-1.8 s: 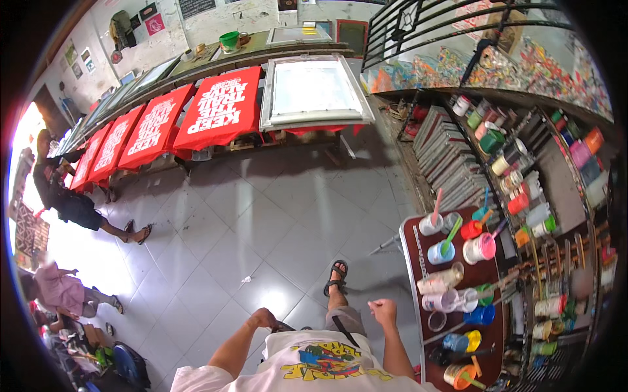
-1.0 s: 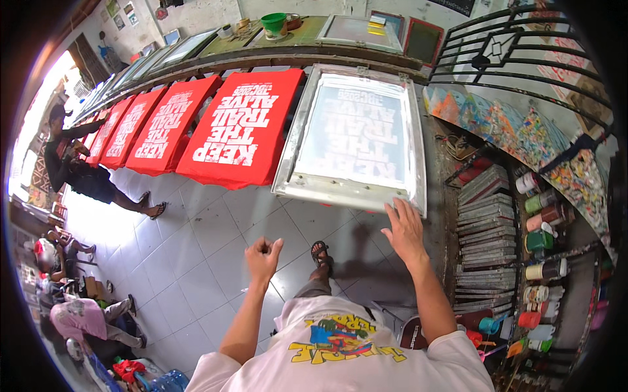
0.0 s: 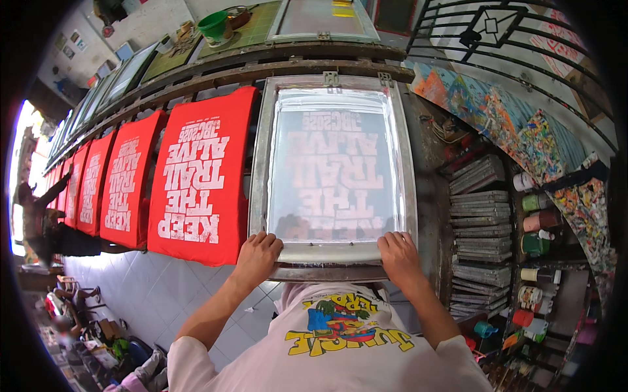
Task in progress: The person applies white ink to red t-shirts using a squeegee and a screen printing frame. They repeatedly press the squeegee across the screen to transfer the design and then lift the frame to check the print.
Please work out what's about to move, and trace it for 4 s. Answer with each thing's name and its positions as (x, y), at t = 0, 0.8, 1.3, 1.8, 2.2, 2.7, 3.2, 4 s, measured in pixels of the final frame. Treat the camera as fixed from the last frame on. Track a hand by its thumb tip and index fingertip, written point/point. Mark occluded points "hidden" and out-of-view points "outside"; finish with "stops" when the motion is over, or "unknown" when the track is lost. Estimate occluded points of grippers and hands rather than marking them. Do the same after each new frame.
wide metal squeegee: (330, 254) (336, 142) (331, 101) (338, 257) (338, 274) (339, 264) (338, 264) (338, 269)
left hand: (276, 258)/(280, 248) (282, 145)/(281, 134) (297, 105)/(288, 97) (280, 255)/(287, 244) (283, 281)/(288, 265) (280, 270)/(285, 255) (279, 271)/(284, 257) (282, 279)/(286, 263)
right hand: (387, 251)/(383, 245) (385, 145)/(384, 137) (370, 107)/(372, 98) (398, 253)/(389, 248) (401, 272)/(393, 266) (401, 257)/(392, 251) (402, 260)/(393, 254) (397, 272)/(391, 265)

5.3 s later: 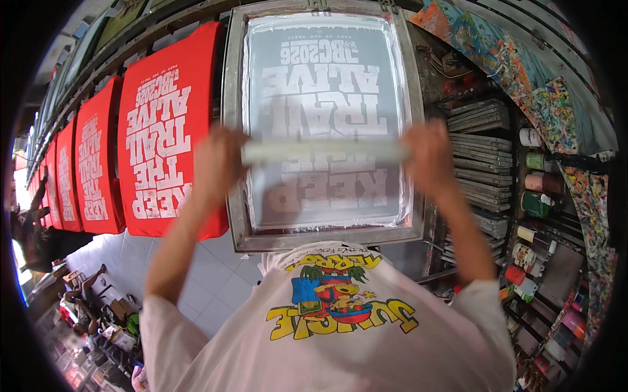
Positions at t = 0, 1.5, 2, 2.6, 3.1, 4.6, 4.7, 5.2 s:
wide metal squeegee: (325, 152) (323, 6) (331, 246) (328, 150) (324, 4) (327, 230) stops
left hand: (255, 155)/(248, 138) (273, 20)/(264, 9) (275, 258)/(278, 242) (262, 157)/(273, 142) (274, 18)/(266, 5) (226, 227)/(244, 233) (229, 224)/(245, 235) (215, 187)/(232, 209)
right hand: (405, 153)/(397, 140) (383, 28)/(383, 13) (397, 246)/(391, 233) (398, 155)/(390, 143) (382, 24)/(384, 11) (427, 205)/(425, 211) (427, 202)/(423, 211) (446, 170)/(428, 189)

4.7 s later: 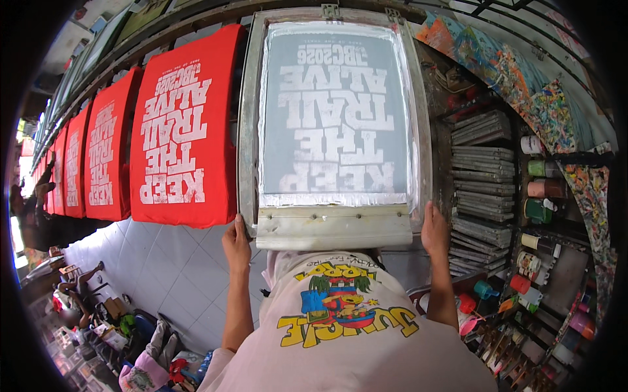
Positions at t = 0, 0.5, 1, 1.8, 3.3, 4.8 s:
metal screen printing frame: (335, 121) (336, 118) (302, 128) (191, 294) (206, 151) (213, 131)
wide metal squeegee: (334, 226) (335, 227) (309, 256) (280, 347) (195, 266) (179, 224)
left hand: (237, 215)/(251, 229) (227, 173)/(241, 198) (184, 217)/(206, 215) (219, 381)/(217, 377) (122, 236)/(135, 224) (130, 185)/(135, 181)
right hand: (432, 200)/(427, 211) (448, 167)/(432, 189) (422, 180)/(409, 178) (244, 299)/(259, 263) (256, 210)/(270, 203) (262, 171)/(278, 157)

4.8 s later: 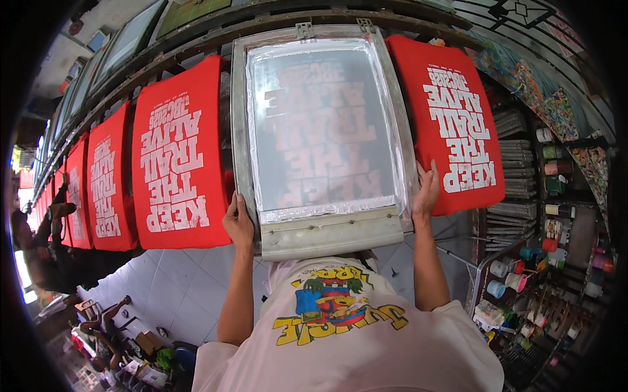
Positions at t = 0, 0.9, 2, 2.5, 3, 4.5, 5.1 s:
metal screen printing frame: (320, 135) (326, 129) (335, 128) (324, 128) (325, 127) (335, 128) (330, 129)
left hand: (239, 197)/(236, 193) (207, 169)/(218, 162) (207, 169)/(225, 176) (205, 173)/(224, 165) (212, 174)/(229, 168) (197, 176)/(221, 172) (202, 178)/(220, 174)
right hand: (430, 170)/(428, 159) (398, 147)/(410, 140) (400, 145)/(398, 155) (403, 144)/(400, 153) (408, 143)/(400, 149) (410, 143)/(402, 152) (400, 143)/(396, 156)

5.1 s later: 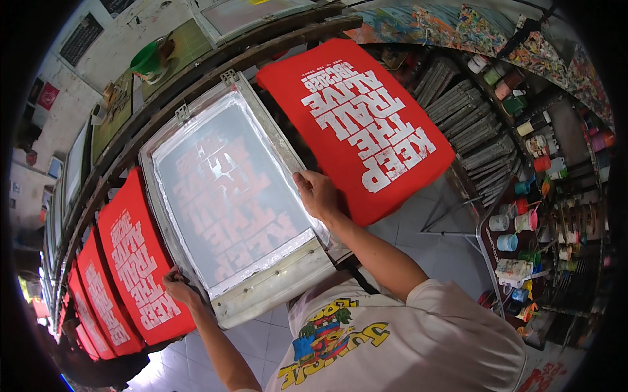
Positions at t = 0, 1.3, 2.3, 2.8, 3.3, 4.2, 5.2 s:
left hand: (163, 275)/(175, 267) (161, 267)/(177, 271) (159, 273)/(177, 265) (157, 275)/(163, 264) (158, 271)/(168, 260) (242, 356)/(250, 351) (309, 340)/(306, 343)
right hand: (294, 175)/(302, 187) (301, 172)/(303, 177) (298, 173)/(304, 183) (291, 179)/(309, 193) (304, 169)/(308, 187) (384, 276)/(379, 287) outside

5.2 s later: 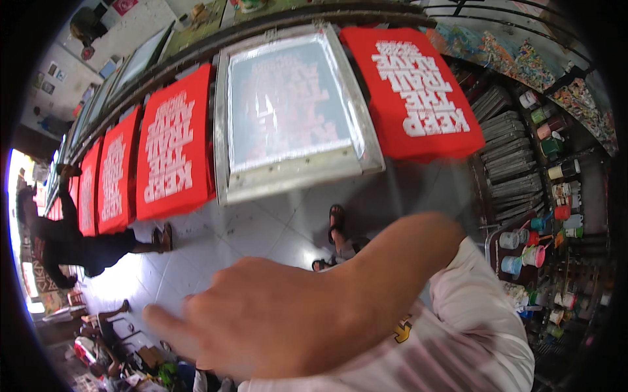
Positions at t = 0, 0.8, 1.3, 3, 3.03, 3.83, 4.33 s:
wide metal squeegee: (292, 173) (292, 173) (292, 173) (270, 42) (270, 41) (294, 153) (297, 177)
left hand: (293, 287)/(287, 292) (301, 307)/(302, 308) (216, 257)/(233, 261) (243, 59)/(237, 54) (244, 57)/(238, 53) (248, 173)/(250, 155) (248, 198)/(251, 178)
right hand: (204, 349)/(165, 312) (352, 254)/(368, 261) (344, 224)/(352, 204) (308, 35)/(305, 32) (309, 35)/(305, 31) (349, 134)/(344, 133) (358, 166)/(348, 157)

